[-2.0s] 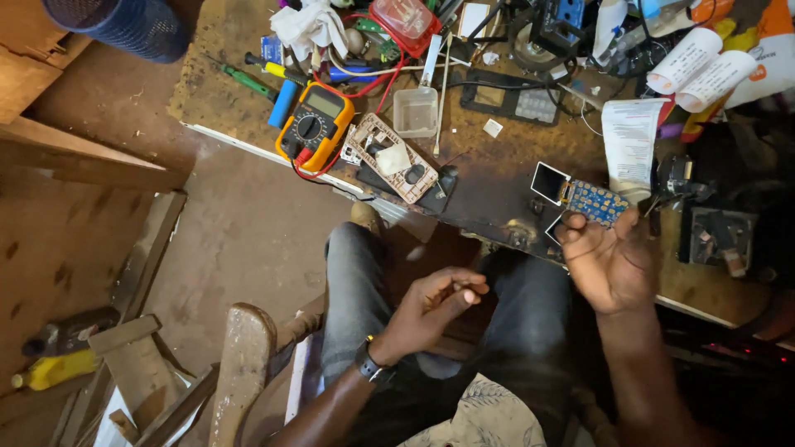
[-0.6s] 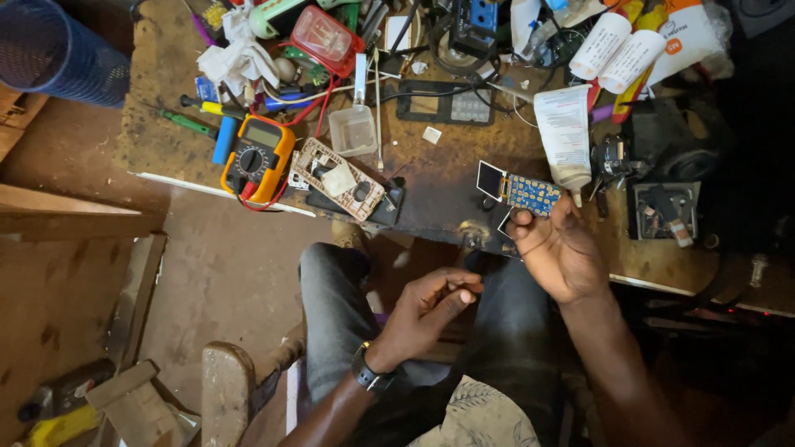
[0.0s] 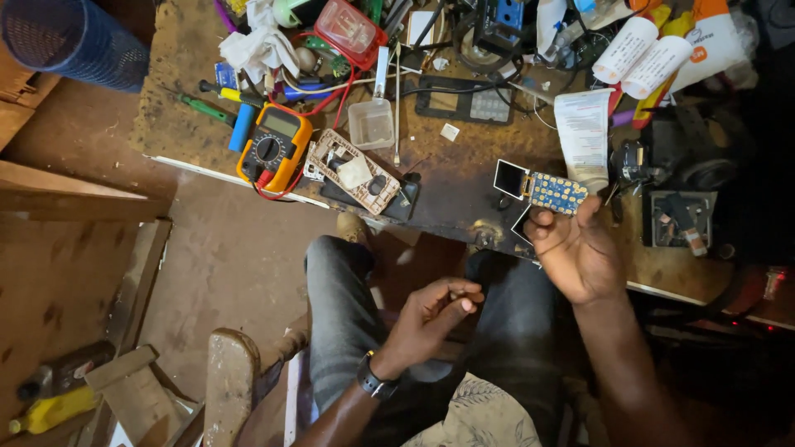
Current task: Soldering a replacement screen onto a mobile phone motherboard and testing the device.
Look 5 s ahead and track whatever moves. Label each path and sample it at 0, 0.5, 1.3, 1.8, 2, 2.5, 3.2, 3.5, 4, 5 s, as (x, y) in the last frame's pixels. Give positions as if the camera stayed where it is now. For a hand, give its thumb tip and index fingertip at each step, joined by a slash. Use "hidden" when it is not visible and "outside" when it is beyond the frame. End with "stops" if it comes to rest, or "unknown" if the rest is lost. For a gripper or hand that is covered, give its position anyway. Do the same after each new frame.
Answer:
left hand: (471, 302)/(482, 288) (466, 306)/(476, 293) (480, 313)/(490, 299) (490, 288)/(500, 275) (493, 303)/(503, 290) (484, 308)/(493, 292) (480, 308)/(490, 291) (480, 308)/(489, 288) (474, 303)/(483, 286) (340, 115)/(316, 94)
right hand: (590, 206)/(585, 183) (600, 202)/(580, 170) (601, 201)/(586, 171) (597, 205)/(590, 187) (598, 205)/(587, 183) (594, 203)/(582, 179) (594, 201)/(579, 178) (594, 203)/(577, 181) (593, 205)/(576, 180) (609, 192)/(589, 185)

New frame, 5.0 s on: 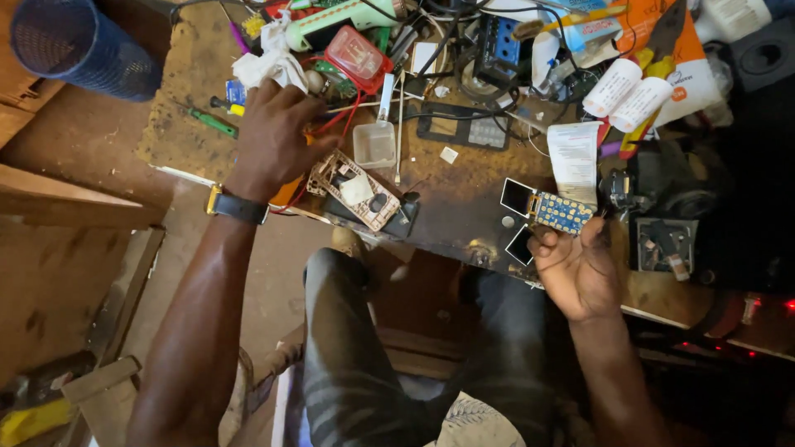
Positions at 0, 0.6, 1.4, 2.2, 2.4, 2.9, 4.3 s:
blue phone motherboard with screen: (549, 209) (551, 210) (552, 208) (593, 200) (541, 214) (528, 222) (535, 223)
orange digital multimeter: (288, 189) (280, 161) (253, 153) stops
left hand: (344, 134)/(322, 114) (300, 188)/(269, 158) (270, 176)/(234, 152) (532, 323)/(536, 304) (536, 321)/(540, 306) (575, 192)/(599, 180) (614, 167)/(610, 163)
right hand: (597, 220)/(579, 212) (603, 221)/(587, 233) (605, 218)/(590, 228) (635, 231)/(625, 217) (591, 237)/(562, 212) (567, 243)/(558, 236) (577, 241)/(553, 225)

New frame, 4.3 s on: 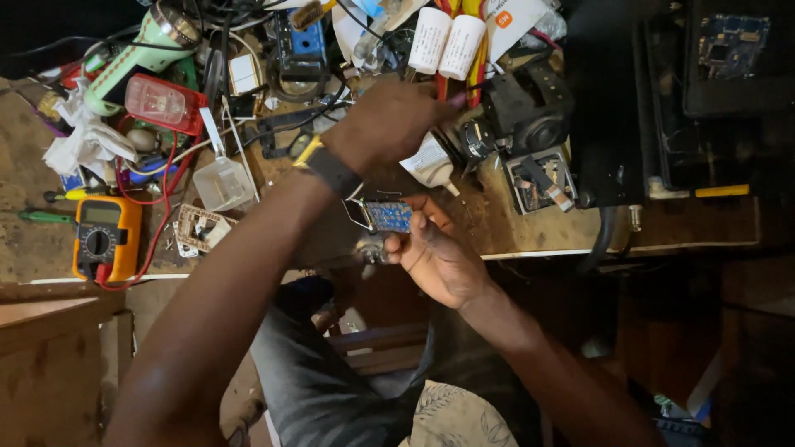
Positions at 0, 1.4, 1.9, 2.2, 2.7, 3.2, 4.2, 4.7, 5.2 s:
dark metal tweezers: hidden (347, 252) (354, 245) (360, 239) (357, 232) stops
left hand: (451, 124)/(453, 118) (339, 262)/(352, 232) (350, 263)/(349, 246) (350, 257)/(348, 253) (352, 246)/(350, 245) (356, 247)/(353, 247) stops

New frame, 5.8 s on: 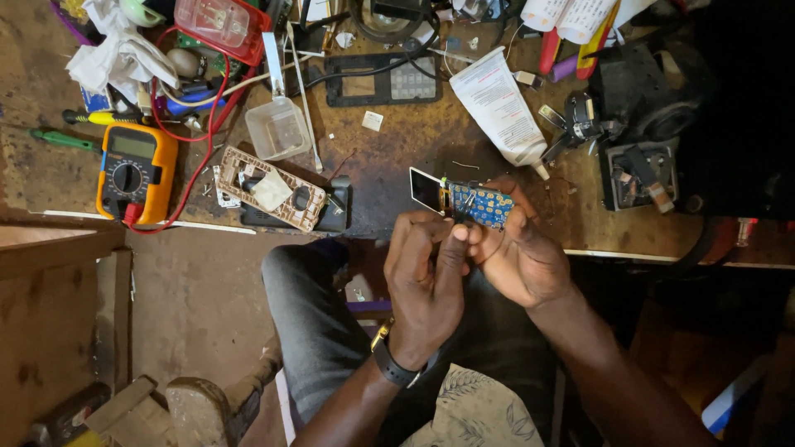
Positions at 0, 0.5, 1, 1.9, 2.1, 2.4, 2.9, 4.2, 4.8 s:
blue phone motherboard with screen: (463, 200) (462, 199) (463, 200) (532, 173) (549, 180) (565, 194) (579, 214) (566, 220) (556, 227)
dark metal tweezers: (462, 211) (462, 210) (462, 211) (432, 233) (430, 230) (420, 196) (419, 139) (413, 142) (413, 143)
left hand: (459, 229)/(460, 233) (457, 226)/(459, 233) (455, 227)/(458, 239) (423, 250)/(420, 252) (425, 246)/(420, 246) (418, 199)/(407, 203) (409, 155)/(402, 166) (406, 159)/(402, 152) (405, 158)/(401, 160)
right hand: (519, 215)/(484, 188) (516, 216)/(483, 187) (517, 216)/(485, 189) (609, 187)/(564, 165) (632, 199)/(576, 174) (660, 215)/(584, 191) (676, 228)/(607, 201) (652, 228)/(592, 205) (628, 238)/(579, 211)

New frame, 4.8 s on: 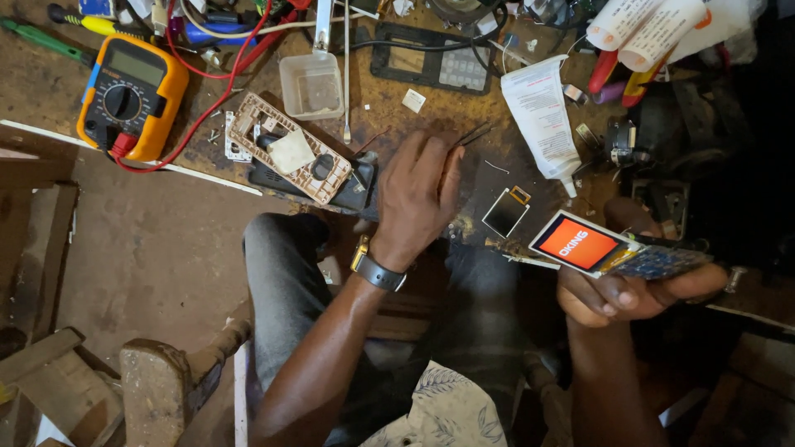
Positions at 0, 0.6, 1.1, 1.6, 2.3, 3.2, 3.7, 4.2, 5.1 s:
blue phone motherboard with screen: (619, 253) (608, 248) (610, 248) (606, 242) (613, 224) (609, 211) (596, 203) (606, 203) (592, 219)
dark metal tweezers: (470, 137) (470, 136) (471, 137) (472, 137) (474, 147) (452, 162) (441, 170) (441, 167) (469, 151)
left hand: (459, 151)/(450, 152) (459, 151)/(453, 145) (460, 151)/(451, 154) (460, 150)/(454, 143) (465, 159)/(463, 143) (452, 171)/(439, 174) (458, 164)/(455, 143) (457, 164)/(449, 136) (458, 162)/(456, 146)
right hand: (694, 277)/(652, 242) (684, 270)/(657, 232) (706, 271)/(647, 227) (709, 273)/(648, 228) (710, 259)/(656, 236) (691, 237)/(634, 231) (679, 240)/(623, 228) (690, 240)/(631, 237) (685, 255)/(619, 208)

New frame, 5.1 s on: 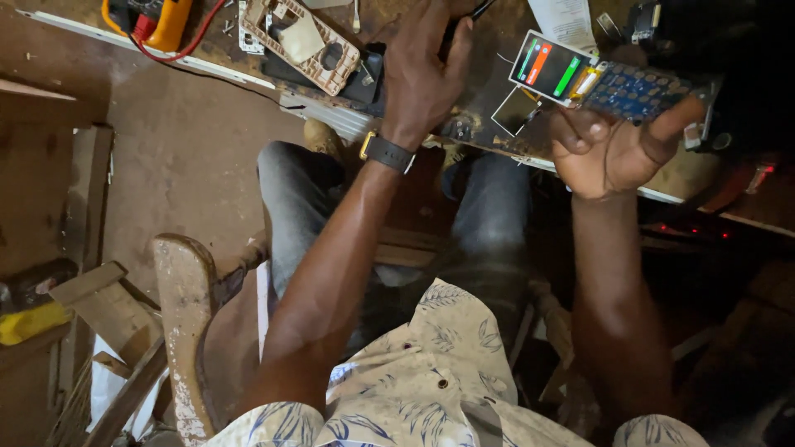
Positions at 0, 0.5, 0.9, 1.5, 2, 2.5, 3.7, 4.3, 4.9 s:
blue phone motherboard with screen: (601, 83) (612, 83) (614, 80) (613, 77) (622, 76) (619, 74) (602, 68) (582, 48) (584, 44)
dark metal tweezers: (477, 11) (478, 7) (477, 6) (476, 5) (475, 6) (476, 6) (480, 5) (477, 10) outside
left hand: (465, 23)/(465, 9) (466, 23)/(465, 0) (465, 23)/outside (467, 24)/outside (463, 23)/outside (465, 22)/outside (467, 19)/(468, 7) (464, 20)/(464, 13) (456, 19)/outside
right hand: (696, 112)/(631, 65) (710, 113)/(636, 66) (713, 110)/(642, 61) (711, 110)/(632, 70) (724, 109)/(643, 58) (720, 107)/(636, 60) (691, 96)/(628, 63) (655, 73)/(611, 55) (658, 65)/(617, 44)

